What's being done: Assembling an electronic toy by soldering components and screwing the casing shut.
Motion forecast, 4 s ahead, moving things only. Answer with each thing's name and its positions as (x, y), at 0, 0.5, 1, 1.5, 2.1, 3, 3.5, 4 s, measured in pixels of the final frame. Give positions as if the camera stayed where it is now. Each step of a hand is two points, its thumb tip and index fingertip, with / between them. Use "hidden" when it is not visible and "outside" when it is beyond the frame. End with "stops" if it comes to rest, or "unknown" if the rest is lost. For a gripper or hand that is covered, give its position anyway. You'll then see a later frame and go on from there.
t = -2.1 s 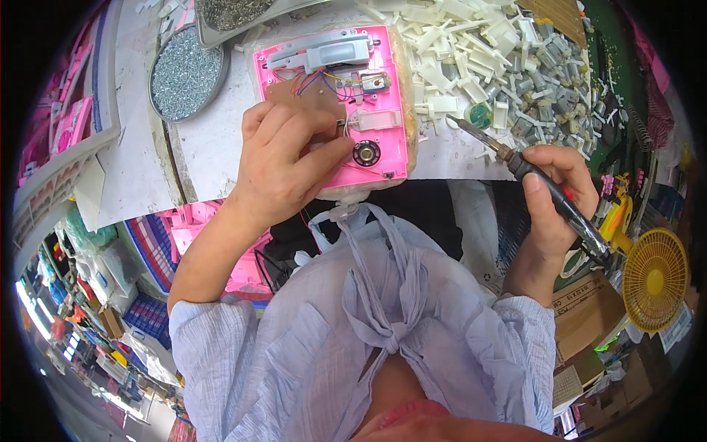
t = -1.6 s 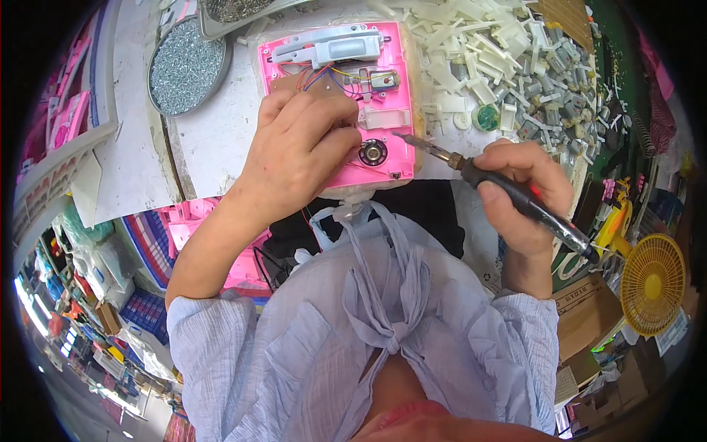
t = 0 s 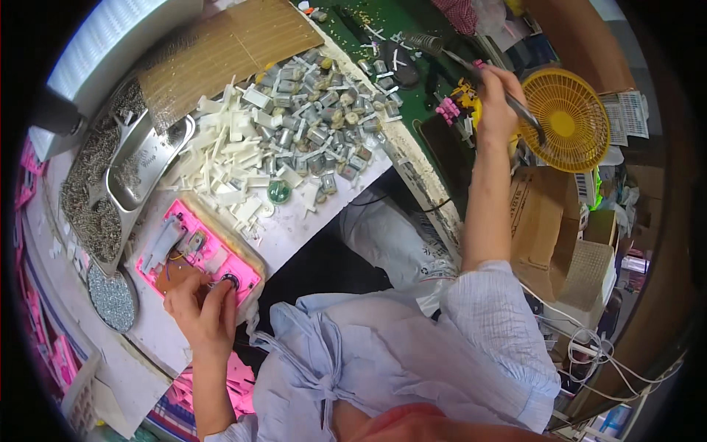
left hand: (230, 290)/(225, 282) (216, 297)/(204, 282) (214, 267)/(196, 246) (206, 262)/(194, 251) (196, 261)/(190, 247) (194, 256)/(192, 235) (198, 278)/(195, 248) (143, 250)/(135, 227)
right hand: (485, 72)/(484, 68) (274, 205)/(262, 193) (209, 231)/(219, 220) (215, 221)/(218, 212) (212, 239)/(206, 225) outside outside outside

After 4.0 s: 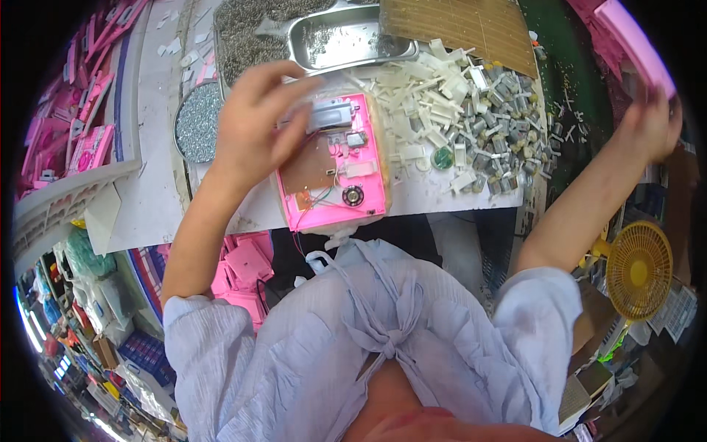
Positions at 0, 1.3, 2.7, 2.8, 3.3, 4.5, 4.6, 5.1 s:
pink back cover: (635, 46) (322, 163) stops
left hand: (302, 108)/(318, 84) (302, 200)/(270, 156) (208, 121)/(204, 123) (205, 128)/(200, 130) (201, 128)/(193, 133) (261, 149)/(254, 155) (265, 148)/(258, 153) (277, 135)/(265, 132)

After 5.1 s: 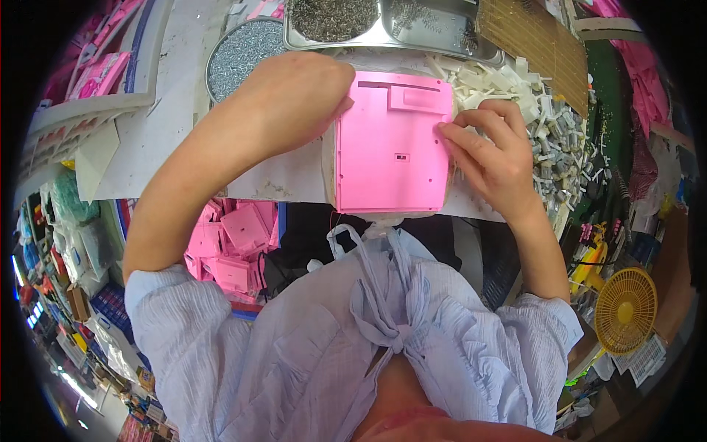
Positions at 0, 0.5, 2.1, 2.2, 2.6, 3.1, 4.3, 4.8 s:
gray electric screwdriver: hidden hidden hidden hidden (594, 60) (598, 246) (530, 316) (529, 292)
left hand: (344, 97)/(329, 90) (278, 94)/(255, 106) (238, 60)/(228, 66) (237, 59)/(224, 67) (228, 52)/(225, 47) (389, 175)/(379, 168) (398, 175)/(398, 167) (400, 179)/(404, 168)
right hand: (453, 144)/(447, 127) (304, 44)/(308, 42) unknown

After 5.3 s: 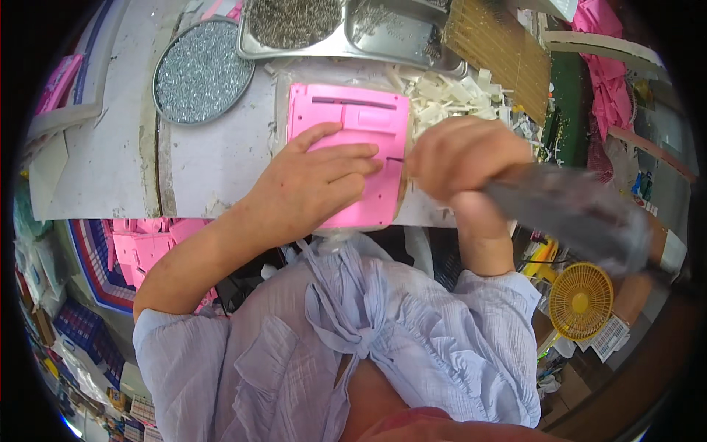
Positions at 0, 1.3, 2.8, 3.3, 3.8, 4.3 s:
gray electric screwdriver: (552, 208) (531, 210) (493, 287) (423, 247) (438, 276) (448, 331)
left hand: (349, 196)/(349, 192) (335, 196)/(316, 186) (302, 187)/(295, 175) (217, 82)/(209, 72) (223, 81)/(216, 76) (297, 213)/(293, 209)
right hand: (463, 199)/(472, 181) (439, 270)/(421, 173) (403, 364)/(343, 265) (266, 253)/(291, 209) (290, 278)/(287, 234) (333, 361)/(308, 286)

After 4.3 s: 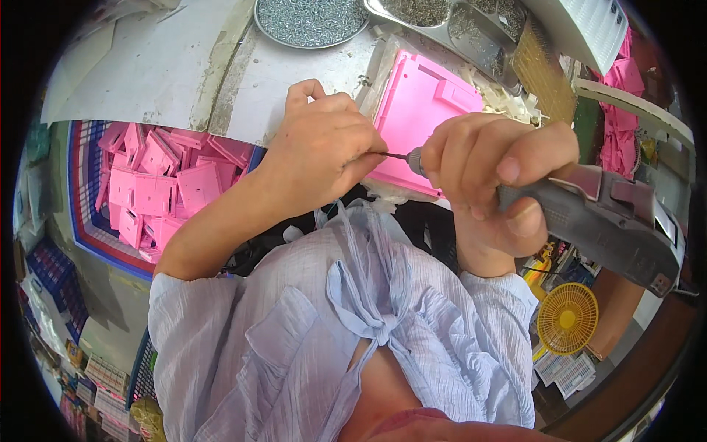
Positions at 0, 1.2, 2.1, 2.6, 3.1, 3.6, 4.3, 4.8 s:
pink toy casing with circuit board: (418, 124) (418, 124) (280, 108) hidden hidden hidden hidden hidden
pink back cover: (421, 122) (421, 122) (283, 100) hidden hidden hidden hidden hidden
gray electric screwdriver: (580, 219) (607, 204) (643, 254) (647, 179) (652, 160) (626, 103) stops
pink toy casing with circuit board: hidden hidden hidden hidden hidden (476, 8) (435, 133) (420, 126)
left hand: (374, 159)/(375, 153) (416, 155)/(447, 136) (270, 94)/(247, 40) (136, 57)/(112, 41) unknown
right hand: (527, 230)/(511, 163) (557, 160)/(560, 134) (625, 237)/(631, 204) (610, 151)/(606, 117) (613, 140)/(617, 111) (494, 98)/(452, 99) (453, 150)/(472, 122) (425, 242)/(422, 215)

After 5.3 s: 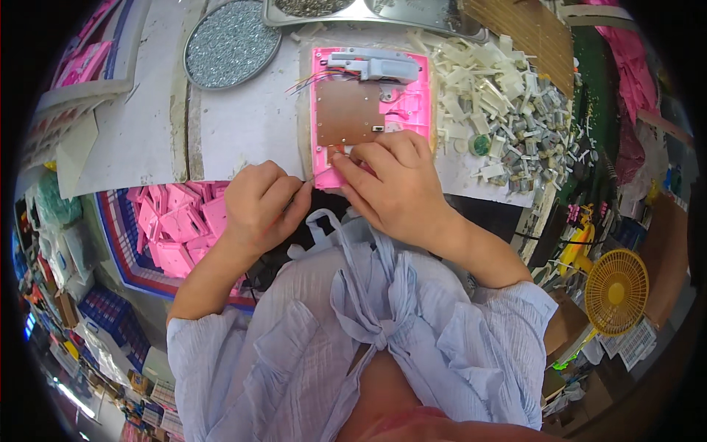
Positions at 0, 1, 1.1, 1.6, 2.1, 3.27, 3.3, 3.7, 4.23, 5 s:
left hand: (302, 186)/(298, 186) (322, 194)/(322, 182) (325, 193)/(323, 182) stops
right hand: (347, 193)/(339, 163) (398, 94)/(410, 95) (398, 95)/(407, 98) (399, 104)/(407, 100) (408, 134)/(406, 105) (414, 111)/(410, 101) (413, 110)/(409, 100) (405, 107)/(400, 96) (417, 138)/(398, 106) (419, 105)/(420, 97)

